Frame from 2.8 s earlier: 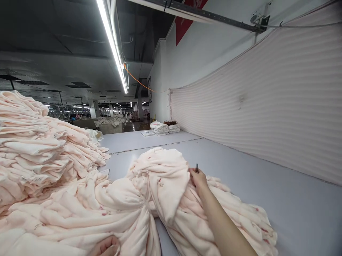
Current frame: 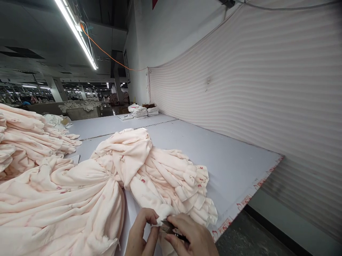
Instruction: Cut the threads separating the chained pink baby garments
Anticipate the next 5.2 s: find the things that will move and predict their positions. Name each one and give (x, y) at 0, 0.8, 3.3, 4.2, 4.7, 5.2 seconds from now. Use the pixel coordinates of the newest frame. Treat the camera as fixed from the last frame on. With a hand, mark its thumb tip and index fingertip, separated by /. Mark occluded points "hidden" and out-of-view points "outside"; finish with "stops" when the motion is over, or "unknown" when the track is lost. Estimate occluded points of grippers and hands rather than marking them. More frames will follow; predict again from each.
black thread snips: (174, 230) (170, 227) (166, 217) (170, 238) (166, 242) (172, 235)
pink baby garment: hidden hidden (142, 207) (142, 217) stops
left hand: (155, 222)/(155, 227) (156, 218)/(157, 220) (143, 227)/(148, 222) unknown
right hand: (168, 232)/(163, 222) (161, 223)/(158, 222) (154, 214)/(152, 215) (160, 227)/(157, 228) (157, 246)/(158, 248) (155, 240)/(154, 228)

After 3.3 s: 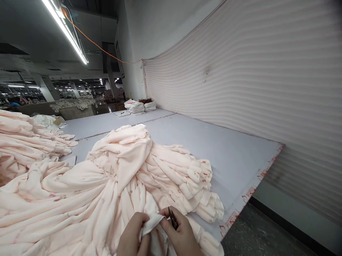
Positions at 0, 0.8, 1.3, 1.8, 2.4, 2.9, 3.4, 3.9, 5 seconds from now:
black thread snips: (173, 219) (179, 243) (174, 247) (180, 238) (170, 231) (170, 233) (198, 244) (204, 228) hidden
pink baby garment: (145, 210) (147, 222) (148, 224) (148, 224) (144, 216) (145, 216) (135, 219) hidden hidden
right hand: (160, 217)/(158, 218) (167, 231)/(163, 232) (165, 253)/(166, 254) (163, 246)/(161, 232) (160, 220)/(157, 229) (158, 234)/(156, 235) (188, 245)/(183, 224) (194, 222)/(197, 233) unknown

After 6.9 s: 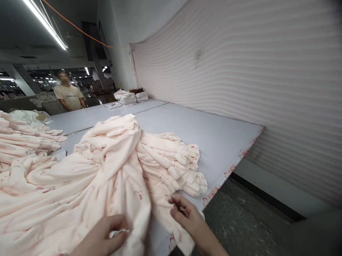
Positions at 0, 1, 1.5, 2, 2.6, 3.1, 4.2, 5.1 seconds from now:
black thread snips: (180, 208) (206, 226) (203, 228) (208, 236) (208, 229) (202, 220) (191, 151) (184, 165)
pink baby garment: (134, 210) (143, 217) (143, 217) (143, 217) (143, 217) hidden hidden hidden
pink baby garment: (166, 210) (175, 213) (173, 210) (171, 208) (170, 209) hidden hidden hidden
pink baby garment: hidden hidden hidden hidden hidden (162, 169) (165, 149) (157, 156)
left hand: (129, 232)/(128, 239) (180, 238)/(189, 232) (188, 226)/(187, 226) (183, 218)/(182, 219) (187, 227)/(185, 223) unknown
right hand: (172, 207)/(169, 203) (200, 226)/(194, 219) (192, 223)/(189, 228) (195, 228)/(189, 222) (191, 224)/(187, 220) (201, 220)/(195, 208) (182, 148)/(187, 158) (172, 161)/(172, 161)

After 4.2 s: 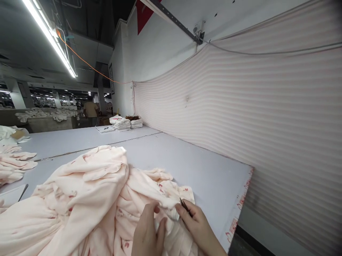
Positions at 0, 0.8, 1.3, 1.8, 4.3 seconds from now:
black thread snips: (186, 208) (178, 233) (166, 231) (166, 240) hidden
pink baby garment: (155, 198) (145, 209) (142, 211) (141, 209) (144, 216)
left hand: (164, 221)/(160, 207) (150, 223)/(154, 227) unknown
right hand: (175, 203)/(181, 218) (163, 225)/(163, 223) (154, 221)/(155, 231) (153, 240)/(148, 241) unknown

